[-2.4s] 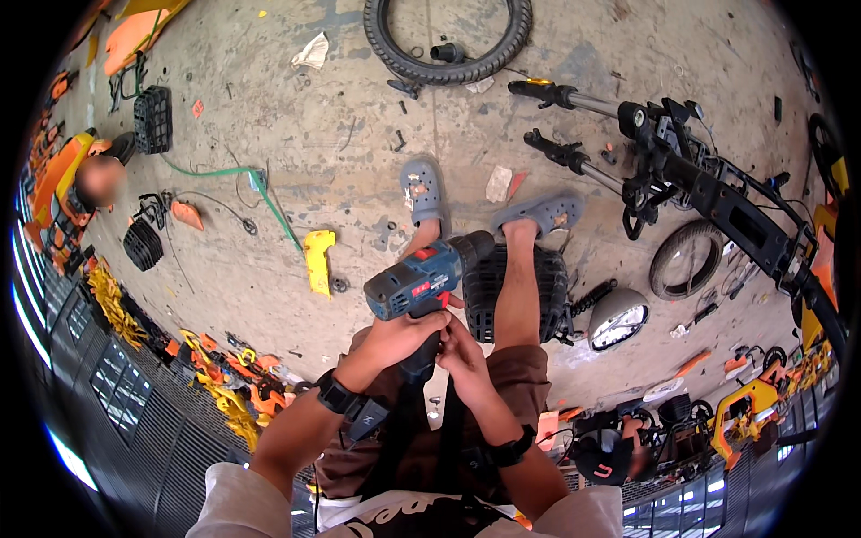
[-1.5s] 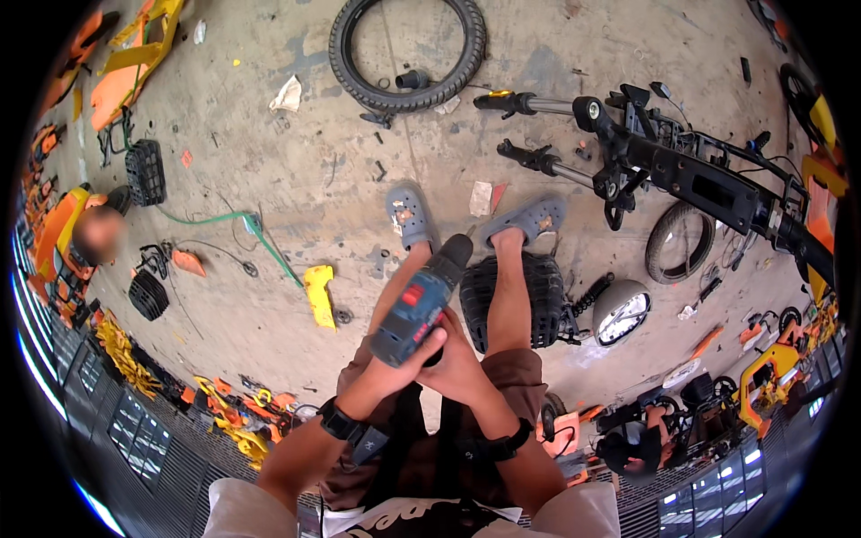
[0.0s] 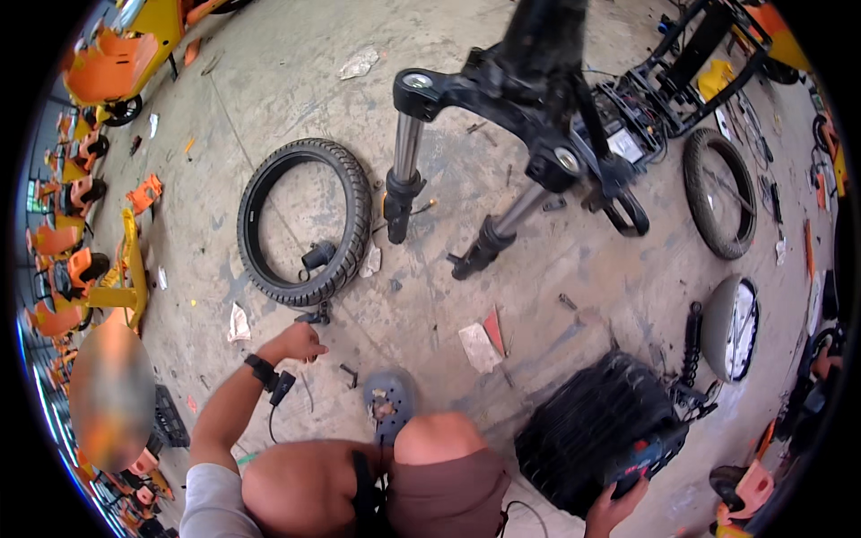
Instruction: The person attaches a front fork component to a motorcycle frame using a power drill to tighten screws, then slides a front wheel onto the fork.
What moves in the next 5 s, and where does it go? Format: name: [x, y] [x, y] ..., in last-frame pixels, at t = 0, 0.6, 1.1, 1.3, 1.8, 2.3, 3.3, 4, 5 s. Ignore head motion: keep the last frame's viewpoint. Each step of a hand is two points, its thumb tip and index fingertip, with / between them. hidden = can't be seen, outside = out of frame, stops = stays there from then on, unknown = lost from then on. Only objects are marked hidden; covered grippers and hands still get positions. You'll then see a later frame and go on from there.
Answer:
blue cordless power drill: [643, 460] [643, 453] [653, 461] [654, 459] [650, 457] [588, 389] [441, 346] [448, 336] [463, 331]
small black bolt: hidden [477, 224] [488, 194] [493, 195] [516, 171] [521, 174] [529, 178] stops
left hand: [328, 347]/[316, 351] [479, 234]/[480, 208] [530, 202]/[518, 178] [531, 203]/[523, 183] [542, 197]/[509, 169] [500, 421]/[546, 323] [441, 370]/[451, 328] [442, 345]/[445, 318] [469, 370]/[457, 351]
right hand: [614, 482]/[643, 473] [618, 477]/[643, 470] [626, 481]/[649, 479] [624, 480]/[649, 479] [619, 474]/[647, 470] [550, 428]/[610, 369] [460, 283]/[433, 271] [476, 249]/[436, 258] [485, 240]/[446, 255]

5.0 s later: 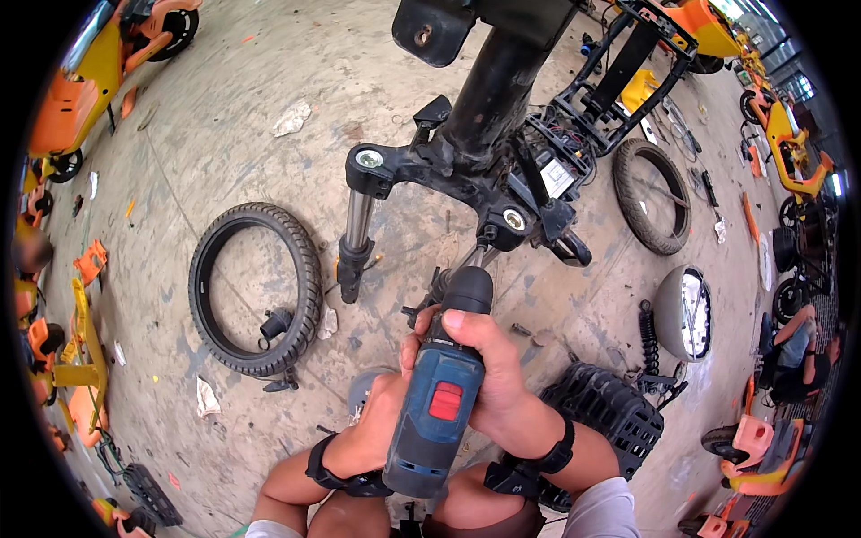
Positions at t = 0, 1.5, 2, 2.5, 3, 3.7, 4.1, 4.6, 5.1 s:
blue cordless power drill: [443, 387] [428, 387] [439, 398] [484, 383] [451, 369] [479, 364] [496, 399] [484, 399] [482, 413]
small black bolt: hidden [332, 446] [332, 446] [335, 441] [337, 437] [297, 290] [307, 296] [328, 323] [325, 329]
left hand: [451, 417]/[438, 404] [502, 413]/[499, 380] [512, 428]/[554, 387] [399, 432]/[406, 411] [334, 422]/[325, 434] [307, 297]/[322, 280] [312, 282]/[333, 279] [331, 290]/[357, 303] [323, 292]/[349, 310]
right hand: [454, 312]/[417, 326] [452, 394]/[452, 341] [525, 496]/[508, 352] [557, 488]/[538, 368] [477, 474]/[441, 390] [440, 437]/[440, 415] [453, 457]/[453, 437] [440, 458]/[441, 417] [443, 464]/[441, 420]

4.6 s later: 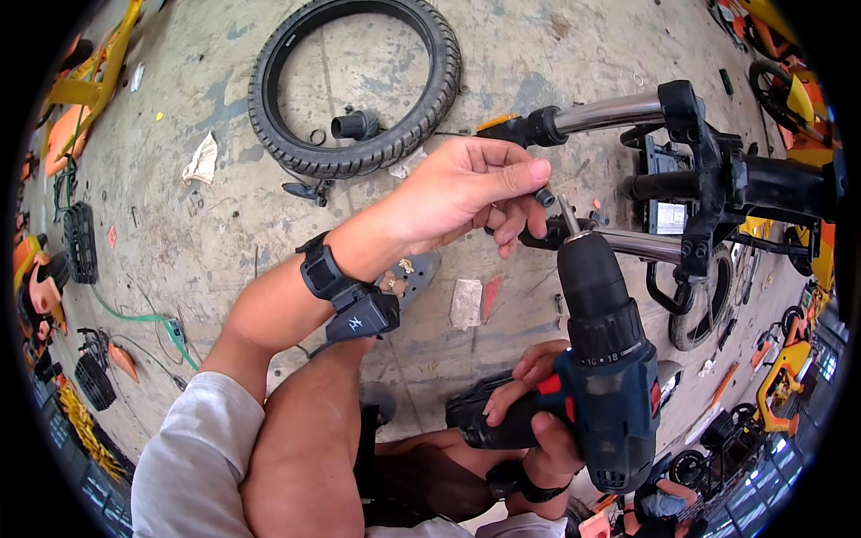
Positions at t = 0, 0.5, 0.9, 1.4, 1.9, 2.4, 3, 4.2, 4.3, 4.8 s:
blue cordless power drill: [608, 383] [591, 392] [584, 383] [569, 371] [545, 340] [550, 301] [481, 214] [459, 195] stops
small black bolt: [543, 196] [530, 200] [514, 206] [532, 191] [685, 172] [687, 151] [698, 139] stops
left hand: [541, 157]/[545, 191] [533, 151]/[534, 191] [535, 181]/[524, 202] [530, 149]/[535, 191] [687, 163]/[670, 198] [687, 138]/[671, 175] [393, 336]/[420, 211] [407, 301]/[421, 210] [409, 300]/[423, 212] [411, 294]/[427, 219]
right hand: [531, 419]/[530, 365] [524, 425]/[520, 365] [516, 417]/[515, 362] [502, 407]/[487, 364] [438, 329]/[490, 299] [439, 264]/[461, 276] [412, 229]/[454, 216] [412, 254]/[449, 193] [412, 255]/[448, 197] [416, 247]/[453, 191]

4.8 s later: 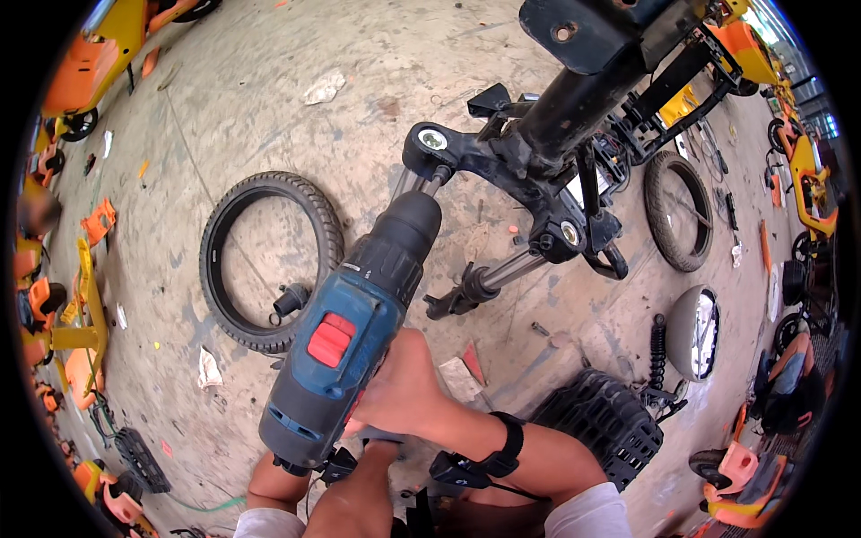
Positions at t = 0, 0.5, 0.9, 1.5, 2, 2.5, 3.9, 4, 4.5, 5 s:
blue cordless power drill: [350, 330] [336, 326] [303, 279] [298, 264] [267, 389] [498, 429] [468, 442] [470, 440] [413, 364] [348, 328]
small black bolt: hidden hidden hidden hidden hidden [339, 416] [359, 322] [366, 314] [427, 195] [428, 171]
left hand: [380, 404]/[358, 349] [375, 396]/[356, 347] [391, 379]/[358, 326] [335, 425]/[368, 349] [329, 367]/[320, 362] [346, 416]/[330, 415] [348, 296]/[372, 287] [356, 289]/[380, 282] [423, 182]/[440, 203] [310, 275]/[349, 256]
right hand: [311, 389]/[322, 342] [307, 386]/[323, 331] [310, 362]/[333, 310] [297, 369]/[314, 314] [314, 460]/[298, 362] [478, 501]/[430, 435] [431, 485]/[432, 476] [429, 482]/[430, 470] [357, 402]/[380, 381] [304, 374]/[343, 312]

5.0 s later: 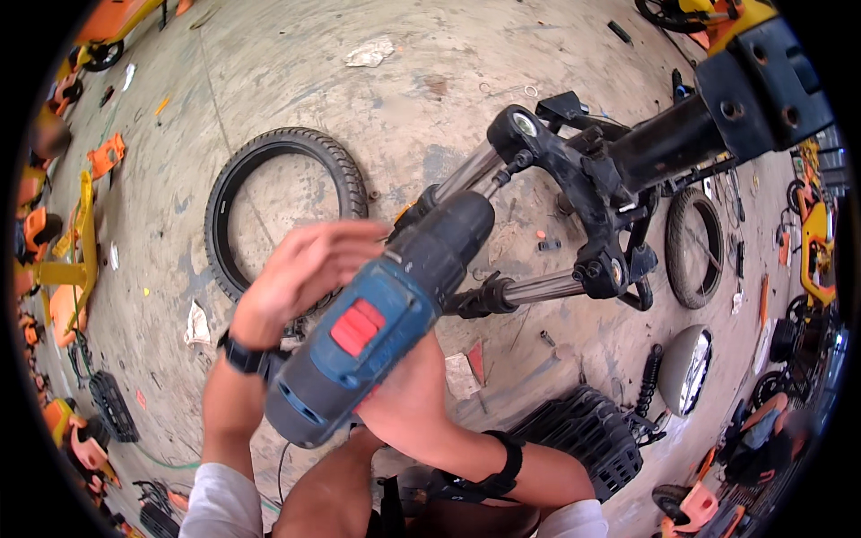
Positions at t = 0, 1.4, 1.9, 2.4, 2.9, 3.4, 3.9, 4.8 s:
blue cordless power drill: [377, 316] [356, 269] [362, 270] [345, 223] [377, 303] [382, 361] [449, 430] [521, 393]
black treaded tire: [287, 218] [287, 218] [287, 218] [287, 218] [287, 218] [286, 225] [288, 222] [284, 396]
left hand: [348, 253]/[387, 236] [374, 382]/[366, 332] [378, 385]/[355, 306] [421, 442]/[423, 367] [333, 347]/[324, 335] [331, 306]/[312, 278] [329, 307]/[315, 281] [235, 512]/[214, 450]
right hand: [320, 360]/[373, 297] [305, 317]/[334, 287] [311, 309]/[329, 282] [319, 311]/[341, 295] [370, 387]/[390, 368] [392, 463]/[397, 437] [466, 480]/[453, 451] [502, 424]/[507, 418]

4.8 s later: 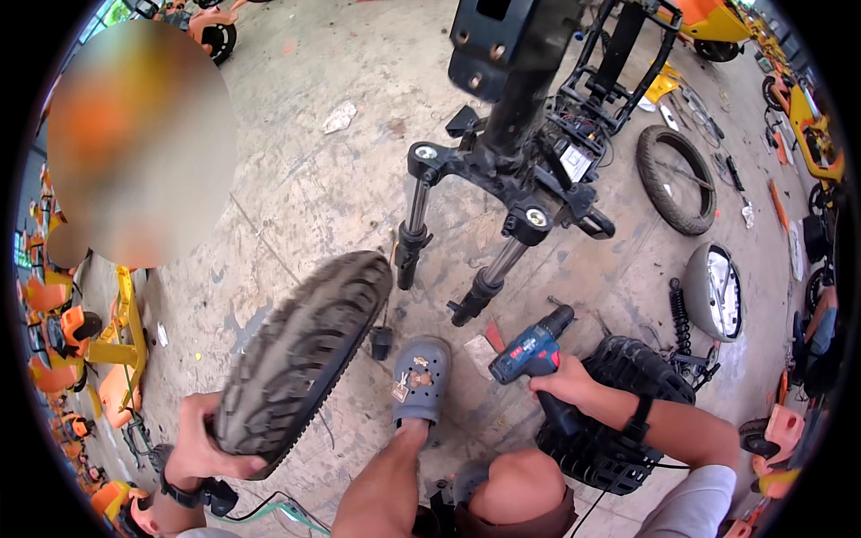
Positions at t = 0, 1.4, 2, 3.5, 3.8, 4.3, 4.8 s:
blue cordless power drill: [534, 350] [536, 324] [539, 323] [537, 338] stops
black treaded tire: [304, 363] [268, 424] [361, 353] [404, 252] [359, 274] [353, 277] [363, 261]
left hand: [261, 463]/[249, 417] [273, 460]/[252, 436] [340, 392]/[325, 363] [421, 314]/[383, 254] [425, 334]/[377, 270] [421, 344]/[402, 268] [420, 324]/[409, 251]
right hand: [525, 383]/[529, 379] [522, 347]/[538, 343] [524, 344]/[545, 337] [543, 318]/[521, 324] [456, 433]/[431, 427] unknown

